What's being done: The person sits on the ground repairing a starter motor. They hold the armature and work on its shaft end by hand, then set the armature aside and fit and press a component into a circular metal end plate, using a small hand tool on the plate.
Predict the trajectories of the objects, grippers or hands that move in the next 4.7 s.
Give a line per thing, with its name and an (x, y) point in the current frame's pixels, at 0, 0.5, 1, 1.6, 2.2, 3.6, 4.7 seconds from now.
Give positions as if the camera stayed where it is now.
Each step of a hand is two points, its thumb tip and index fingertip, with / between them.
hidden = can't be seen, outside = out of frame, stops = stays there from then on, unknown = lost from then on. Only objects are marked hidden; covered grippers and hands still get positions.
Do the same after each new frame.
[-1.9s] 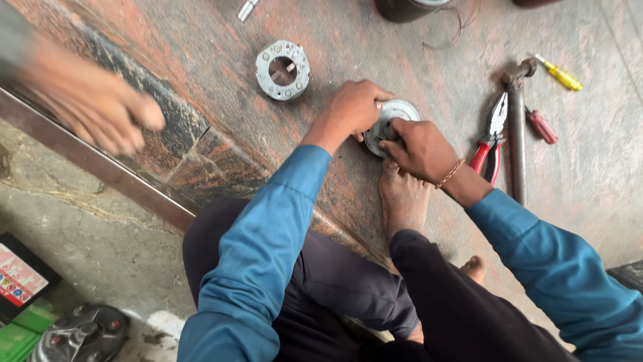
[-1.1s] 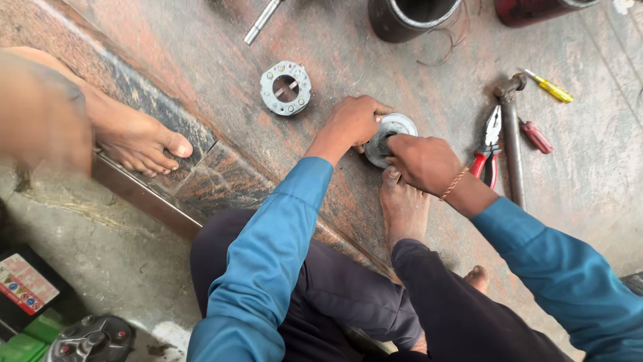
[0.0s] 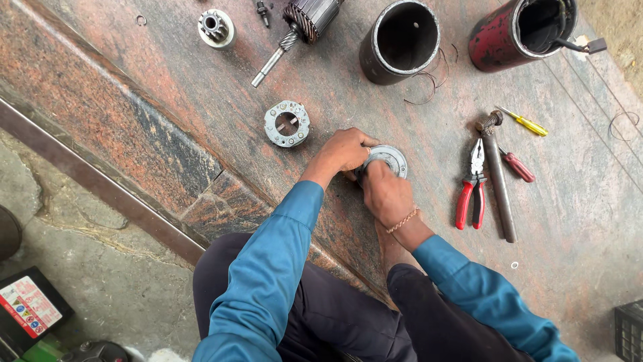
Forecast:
small gray scraping tool: hidden hidden (404, 180) (401, 153) (393, 160) (408, 183) hidden
left hand: (362, 152)/(379, 144) (366, 149)/(382, 142) (366, 150)/(384, 141) (373, 147)/(385, 148) (375, 151)/(388, 146) (377, 150)/(391, 147) (372, 148)/(385, 140)
right hand: (367, 176)/(374, 172) (385, 159)/(398, 157) (401, 181)/(412, 183) (397, 156)/(407, 157) (393, 163)/(400, 162) (403, 180)/(413, 180) (395, 153)/(404, 160)

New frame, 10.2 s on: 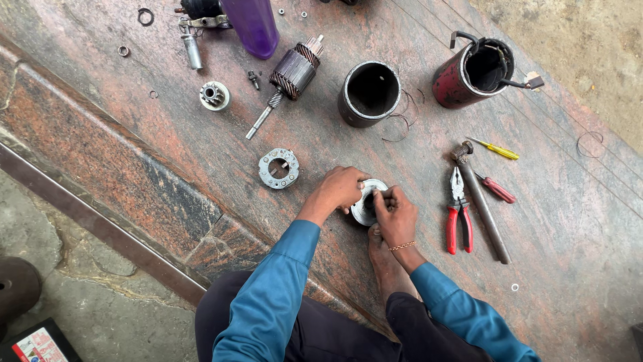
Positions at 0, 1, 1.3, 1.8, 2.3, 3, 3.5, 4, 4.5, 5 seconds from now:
small gray scraping tool: (386, 200) (376, 210) (375, 210) hidden hidden (385, 221) (378, 223) (376, 219) (369, 214) (370, 218)
left hand: (354, 189)/(368, 178) (358, 191)/(373, 180) (362, 189)/(372, 180) (358, 202)/(359, 179) (359, 195)/(352, 191) (366, 190)/(373, 177) (364, 186)/(366, 178) (363, 184)/(361, 184) stops
right hand: (375, 192)/(382, 200) (371, 205)/(379, 205) (370, 202)/(379, 201) (394, 188)/(397, 182) (399, 192)/(397, 193) (379, 222)/(381, 213) (368, 223)/(378, 217) (368, 220)/(375, 217) (363, 220)/(370, 217) (363, 216)/(370, 213)

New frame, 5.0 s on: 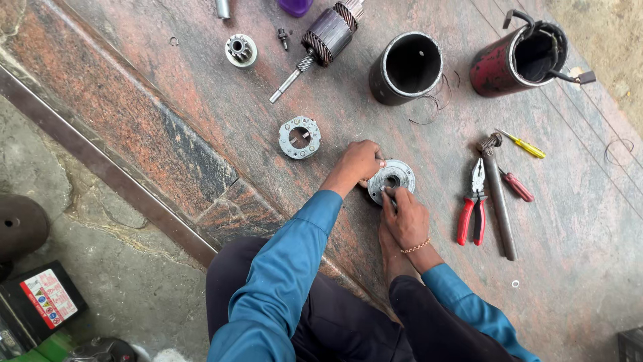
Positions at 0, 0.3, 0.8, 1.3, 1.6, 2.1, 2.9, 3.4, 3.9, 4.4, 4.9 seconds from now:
small gray scraping tool: (391, 198) (386, 194) (383, 197) (385, 193) (387, 191) (389, 187) (394, 196) (398, 202) (398, 189) stops
left hand: (384, 162)/(380, 162) (388, 162)/(382, 160) (387, 163)/(383, 157) (386, 163)/(379, 162) (382, 164)/(375, 155) (384, 165)/(395, 150) (384, 163)/(402, 153) (395, 168)/(404, 162) (385, 162)/(401, 155) stops
right hand: (384, 195)/(391, 193) (383, 195)/(388, 193) (382, 193)/(388, 192) (380, 188)/(387, 188) (378, 182)/(385, 182) (380, 187)/(389, 174) (382, 194)/(387, 181) (390, 200)/(398, 197) (391, 188)/(394, 184) stops

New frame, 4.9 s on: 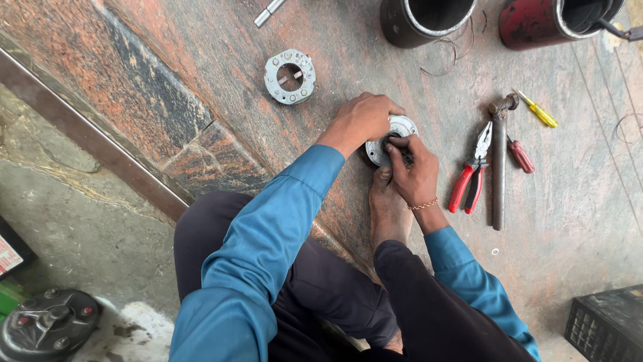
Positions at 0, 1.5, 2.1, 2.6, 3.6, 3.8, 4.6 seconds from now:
small gray scraping tool: (402, 153) (399, 153) (396, 145) (395, 139) (394, 148) (391, 145) (398, 146)

